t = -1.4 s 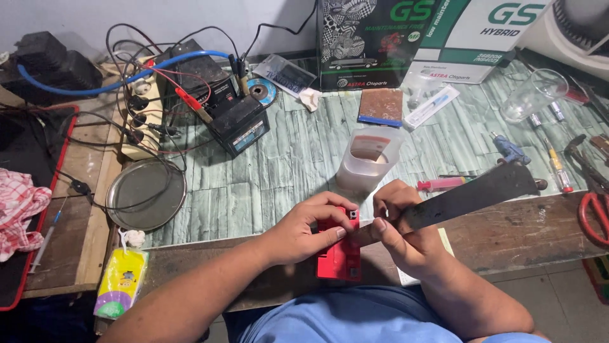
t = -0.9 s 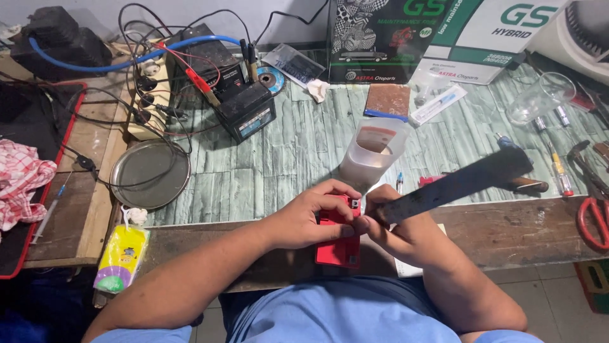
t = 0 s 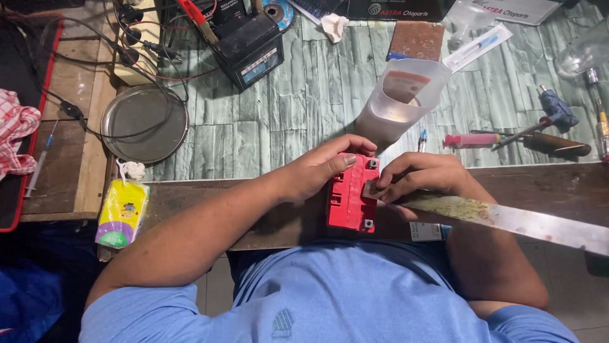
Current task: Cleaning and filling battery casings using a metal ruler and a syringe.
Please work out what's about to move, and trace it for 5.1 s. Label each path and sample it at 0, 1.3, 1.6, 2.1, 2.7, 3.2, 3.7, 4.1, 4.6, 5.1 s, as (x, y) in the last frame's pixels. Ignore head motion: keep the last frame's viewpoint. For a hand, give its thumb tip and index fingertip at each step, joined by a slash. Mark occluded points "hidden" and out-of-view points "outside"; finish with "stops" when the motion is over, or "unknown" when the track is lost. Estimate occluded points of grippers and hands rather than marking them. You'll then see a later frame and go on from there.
stained metal ruler: (481, 213) (474, 225) (473, 235) (470, 230) (468, 233) (461, 231) (448, 231) (453, 221) (446, 212) (465, 204)
left hand: (353, 155)/(374, 146) (334, 226)/(369, 160) (337, 233)/(368, 156) (339, 237)/(369, 157) (340, 237)/(370, 159) (340, 236)/(370, 160) (339, 236)/(368, 161) (341, 236)/(369, 161) (341, 237)/(368, 162) (339, 235)/(368, 157)
right hand: (391, 210)/(388, 205) (384, 208)/(393, 197) (384, 213)/(390, 201) (381, 209)/(382, 200) (380, 211)/(378, 200) (382, 210)/(376, 200) (381, 210)/(379, 201) (403, 208)/(387, 205) (400, 203)/(399, 207) (420, 199)/(411, 207)

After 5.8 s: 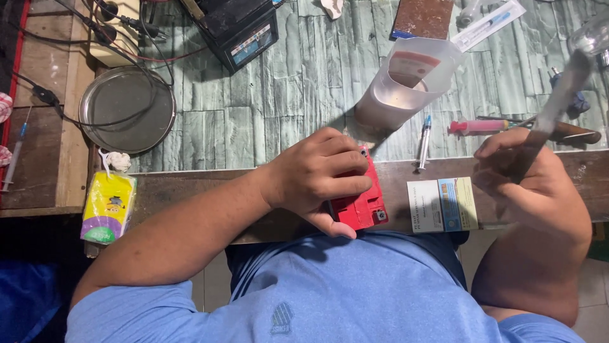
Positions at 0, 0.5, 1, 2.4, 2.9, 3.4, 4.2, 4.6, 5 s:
stained metal ruler: (538, 133) (472, 162) (463, 163) (460, 166) (456, 169) (493, 146) (489, 103) (492, 114) (492, 114)
black battery with six open cells: hidden hidden outside (17, 172) (18, 169) (103, 145) (262, 162) (249, 161) (252, 166)
left hand: (355, 241)/(361, 185) (364, 254)/(369, 184) (370, 237)/(370, 180) (46, 153)/outside (49, 151)/(24, 138) (144, 170)/(79, 137) (282, 191)/(265, 151) (261, 208)/(243, 100) (258, 210)/(243, 148)
right hand: (483, 178)/(484, 157) (468, 195)/(451, 173) (465, 192)/(455, 176) (469, 189)/(474, 181) (463, 189)/(464, 171) (498, 172)/(501, 150) (489, 144)/(502, 100) (486, 144)/(511, 108) (360, 246)/(383, 154)

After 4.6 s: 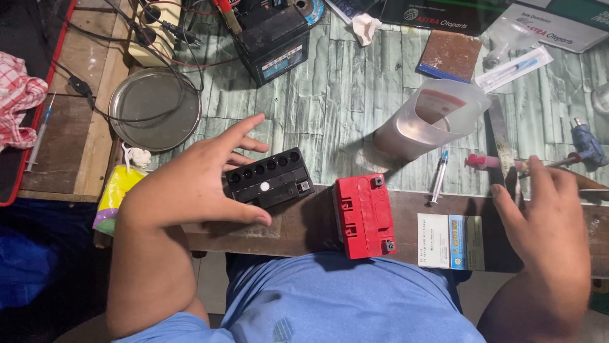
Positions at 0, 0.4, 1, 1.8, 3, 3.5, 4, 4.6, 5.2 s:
red battery: (365, 215) (367, 218) (348, 181) (301, 115) (287, 106) stops
black battery with six open cells: (269, 181) (269, 183) (249, 195) (247, 201) (329, 212) (372, 205) (387, 200) (386, 200) (399, 197)
clear syringe with blue needle hub: (439, 178) (439, 178) (439, 178) (439, 178) (439, 178) (439, 178) (439, 178) (443, 175) (502, 183)
left hand: (273, 226)/(267, 117) (267, 225)/(261, 162) (244, 232)/(244, 175) (243, 235)/(244, 178) (309, 243)/(326, 188) (333, 230)/(371, 172) (348, 232)/(382, 170) (353, 242)/(379, 178) (401, 212)/(403, 175)
right hand: (500, 188)/(529, 156) (363, 274)/(398, 187) (351, 224)/(373, 149) (285, 154)/(328, 106) (429, 161)/(464, 104) (413, 157)/(439, 102) (435, 165)/(451, 128) (445, 196)/(439, 183) (499, 196)/(551, 169)

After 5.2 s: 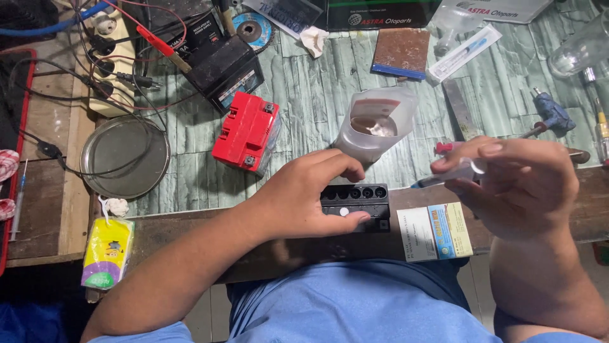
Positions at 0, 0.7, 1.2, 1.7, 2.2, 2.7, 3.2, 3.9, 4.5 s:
black battery with six open cells: (350, 209) (352, 209) (342, 224) (338, 242) (342, 245) (343, 210) (341, 197) (345, 207) (348, 208)
clear syringe with blue needle hub: (449, 176) (442, 178) (488, 184) (493, 183) (502, 171) (483, 156) (465, 147) (409, 196) (388, 201)
left hand: (364, 219)/(360, 182) (351, 254)/(367, 174) (310, 263)/(328, 173) (327, 204)/(390, 210) (353, 224)/(355, 218) (337, 240)/(322, 192) (363, 222)/(308, 173) (364, 219)/(362, 198) (358, 223)/(367, 194)
right hand: (453, 187)/(489, 155) (443, 188)/(480, 160) (491, 192)/(536, 162) (498, 188)/(538, 158) (506, 175)/(542, 147) (484, 163)/(521, 126) (462, 161)/(506, 115) (408, 204)/(434, 180) (387, 212)/(404, 190)

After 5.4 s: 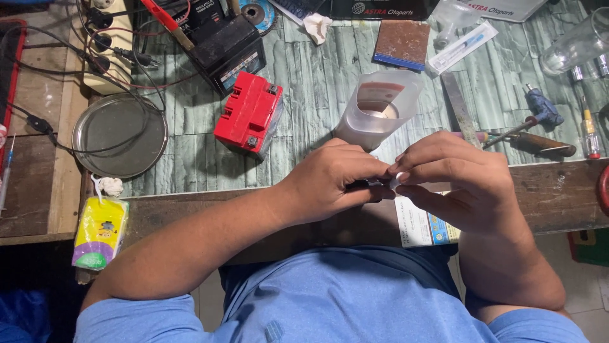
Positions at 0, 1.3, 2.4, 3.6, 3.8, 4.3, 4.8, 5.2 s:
clear syringe with blue needle hub: (394, 182) (396, 179) (399, 177) (394, 181) (406, 174) (472, 60) (441, 71) (439, 77)
left hand: (382, 195)/(394, 178) (386, 194)/(389, 183) (388, 194)/(393, 182) (346, 173)/(373, 167) (342, 166)/(369, 152) (337, 167)/(347, 158) (336, 166)/(345, 162) (340, 159)/(347, 166)
right hand: (398, 188)/(404, 181) (403, 181)/(433, 166) (407, 174)/(439, 164) (390, 194)/(411, 163) (407, 182)/(432, 157) (491, 45)/(567, 6) (448, 62)/(477, 37) (449, 63)/(474, 45)

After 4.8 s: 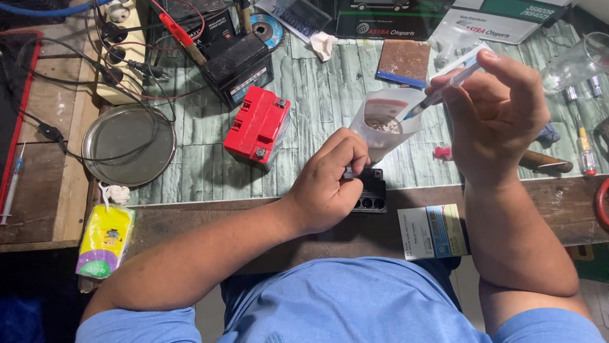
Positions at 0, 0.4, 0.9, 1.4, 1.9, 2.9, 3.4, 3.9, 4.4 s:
clear syringe with blue needle hub: (444, 91) (442, 95) (439, 97) (469, 95) (417, 182) (393, 194) (395, 195) (394, 201) (397, 195)
left hand: (342, 178)/(352, 175) (347, 172)/(354, 179) (349, 168)/(354, 176) (346, 170)/(354, 175) (348, 174)/(356, 177) (383, 204)/(381, 188) (387, 210)/(376, 198) (392, 209)/(387, 196) (393, 209)/(383, 196)
right hand: (451, 82)/(479, 61) (451, 83)/(476, 68) (452, 84)/(472, 76) (495, 79)/(531, 71) (420, 190)/(445, 166) (394, 198)/(397, 192) (407, 202)/(404, 196) (400, 203)/(393, 196) (408, 206)/(392, 195)

